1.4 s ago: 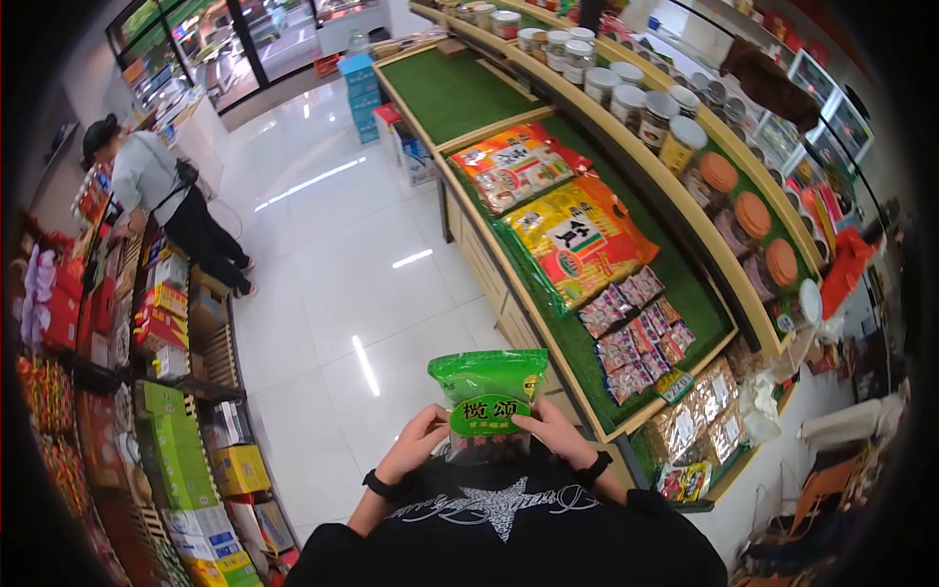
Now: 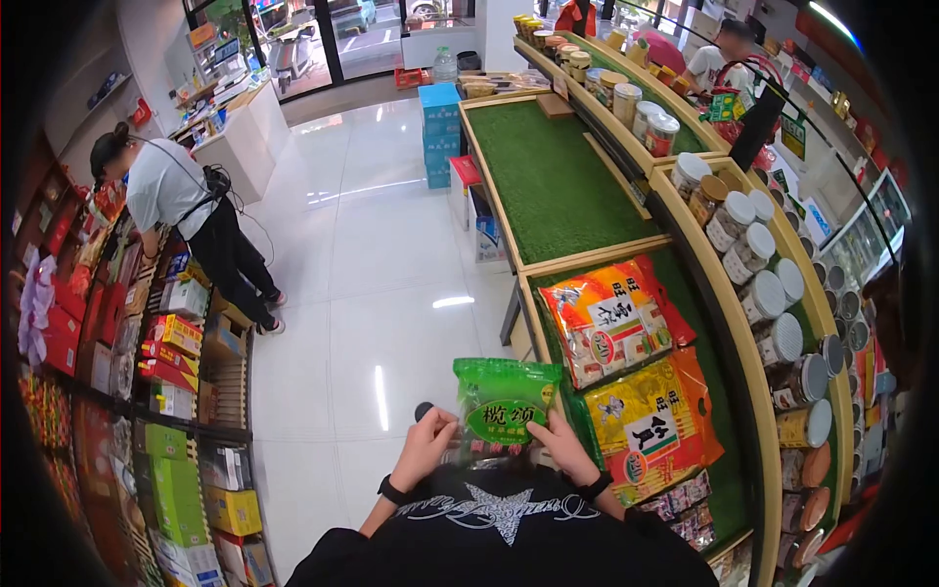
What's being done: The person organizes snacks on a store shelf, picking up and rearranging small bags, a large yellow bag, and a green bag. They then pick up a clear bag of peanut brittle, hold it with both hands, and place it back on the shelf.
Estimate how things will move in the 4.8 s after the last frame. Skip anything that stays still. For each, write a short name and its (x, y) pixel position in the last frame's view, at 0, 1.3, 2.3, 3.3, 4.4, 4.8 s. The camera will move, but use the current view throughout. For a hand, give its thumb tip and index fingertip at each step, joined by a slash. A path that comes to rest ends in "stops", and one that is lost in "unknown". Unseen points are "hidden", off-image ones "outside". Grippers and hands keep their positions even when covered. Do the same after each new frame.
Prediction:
green snack bag: (503, 411) (444, 203) (536, 162) (565, 229) (569, 237) (569, 237)
left hand: (453, 425)/(453, 425) (409, 212)/(413, 200) (507, 148)/(521, 147) (537, 215)/(539, 220) (539, 351)/(546, 363) (538, 429)/(545, 442)
right hand: (529, 423)/(526, 408) (467, 214)/(466, 213) (537, 180)/(546, 188) (537, 241)/(545, 255) (422, 420)/(427, 432) (394, 459)/(401, 467)

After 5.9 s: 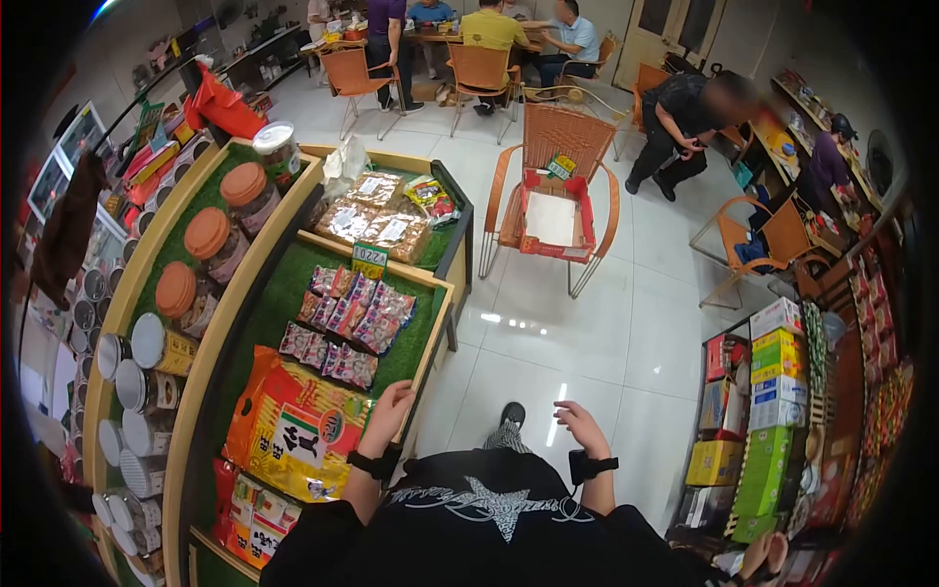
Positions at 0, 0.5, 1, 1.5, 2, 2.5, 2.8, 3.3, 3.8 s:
clear bag of peanut brittle: (393, 235) (393, 235) (393, 235) (393, 235) (393, 235) (392, 234) (400, 233) (410, 220) (522, 334)
left hand: (411, 397)/(410, 384) (481, 339)/(473, 328) (442, 279)/(434, 273) (405, 241)/(397, 241) (403, 226)/(397, 237) (405, 235)/(396, 259) (418, 247)/(420, 265) (435, 237)/(426, 252) (573, 320)/(555, 353)
right hand: (561, 413)/(556, 405) (606, 349)/(599, 346) (552, 278)/(547, 277) (485, 231)/(479, 233) (426, 181)/(423, 184) (417, 226)/(415, 230) (418, 211)/(427, 218) (439, 199)/(431, 211) (525, 282)/(496, 307)

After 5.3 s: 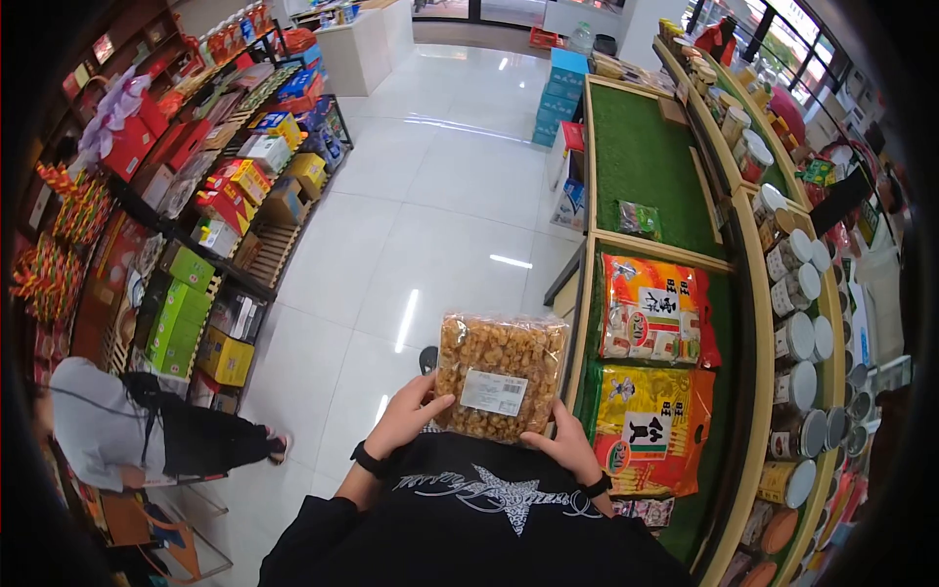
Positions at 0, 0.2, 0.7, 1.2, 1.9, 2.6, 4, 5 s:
clear bag of peanut brittle: (499, 379) (504, 334) (468, 200) (477, 156) (586, 92) (624, 111) (644, 144) (644, 144)
left hand: (451, 400)/(447, 371) (456, 351)/(454, 325) (427, 215)/(425, 187) (446, 178)/(442, 159) (557, 100)/(554, 90) (606, 99)/(613, 105) (596, 162)/(599, 173) (543, 215)/(536, 230)
right hand: (527, 432)/(542, 394) (527, 391)/(545, 360) (490, 250)/(508, 232) (505, 186)/(520, 174) (606, 117)/(613, 117) (611, 116)/(619, 130) (524, 166)/(525, 176) (460, 179)/(458, 190)

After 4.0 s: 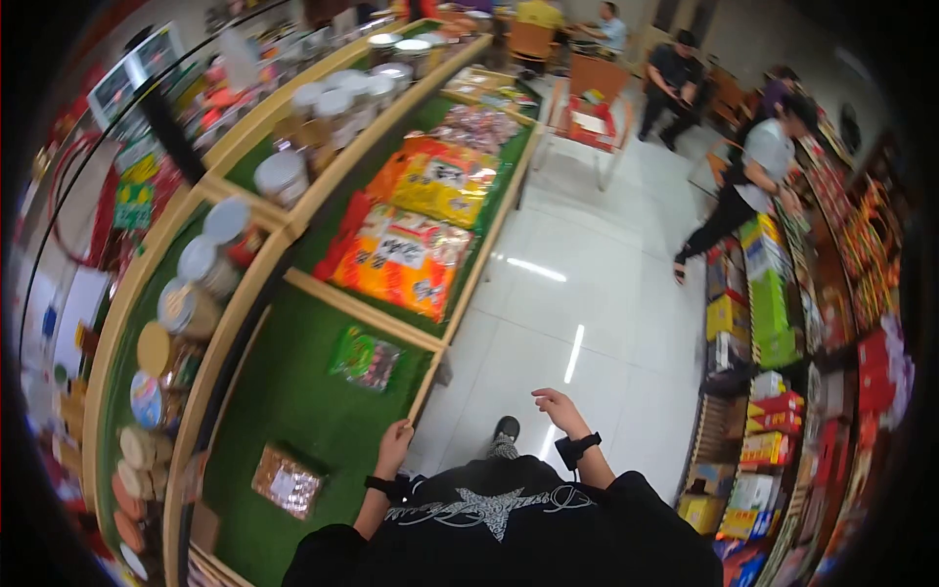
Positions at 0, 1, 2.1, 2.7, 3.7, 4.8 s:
left hand: (410, 432)/(406, 421) (560, 277)/(564, 271) (572, 182)/(572, 182) (593, 168)/(592, 167) (564, 114)/(565, 117) (562, 92)/(552, 95)
right hand: (540, 401)/(534, 396) (630, 337)/(626, 334) (640, 226)/(636, 227) (651, 216)/(646, 219) (618, 146)/(615, 152) (604, 100)/(601, 102)

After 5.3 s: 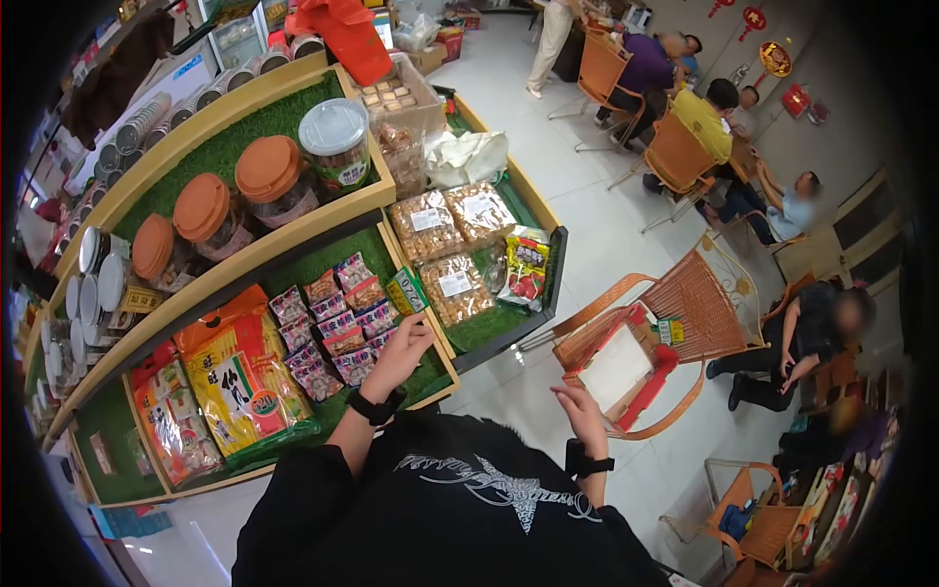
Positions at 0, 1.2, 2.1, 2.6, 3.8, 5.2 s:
clear bag of peanut brittle: (480, 211) (476, 210) (484, 326) outside outside outside
left hand: (431, 335)/(425, 316) (485, 227)/(469, 237) (516, 372)/(483, 362) outside outside outside
right hand: (561, 396)/(556, 390) (506, 218)/(506, 226) (535, 314)/(519, 313) (508, 555)/(480, 544) (331, 577)/(319, 562) outside

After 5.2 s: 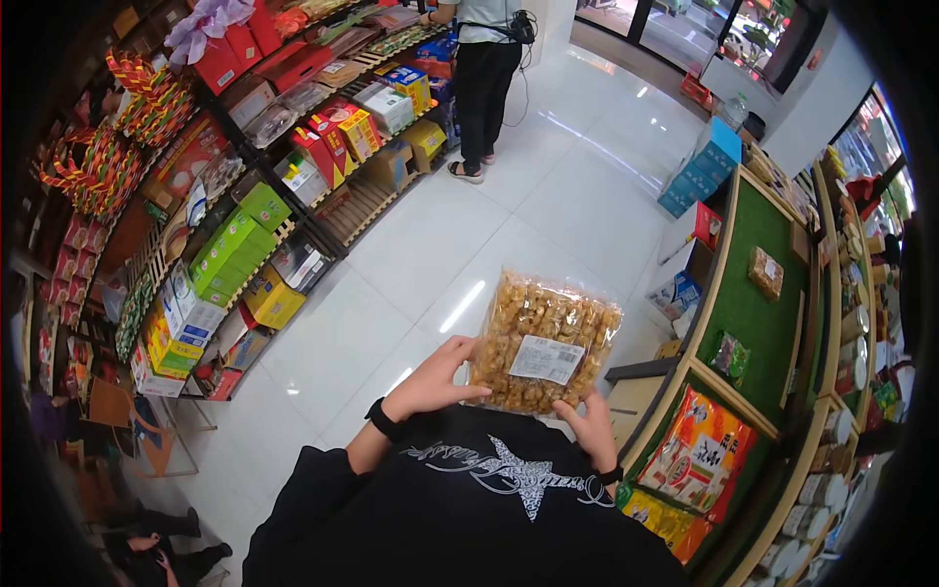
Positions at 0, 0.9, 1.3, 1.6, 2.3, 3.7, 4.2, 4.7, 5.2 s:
clear bag of peanut brittle: (544, 346) (714, 310) (747, 244) (739, 216) (779, 213) (751, 255) (758, 251) stops
left hand: (487, 395)/(488, 342) (681, 314)/(684, 281) (721, 227)/(728, 211) (714, 196)/(721, 187) (760, 194)/(767, 189) (753, 240)/(752, 247) (771, 240)/(785, 244) (770, 252)/(786, 262) (726, 295)/(727, 308)
right hand: (557, 405)/(565, 385) (717, 353)/(714, 362) (737, 282)/(733, 293) (731, 244)/(734, 253) (776, 230)/(776, 240) (745, 256)/(741, 277) (757, 272)/(751, 289) (691, 240)/(688, 250) (621, 217)/(616, 224)

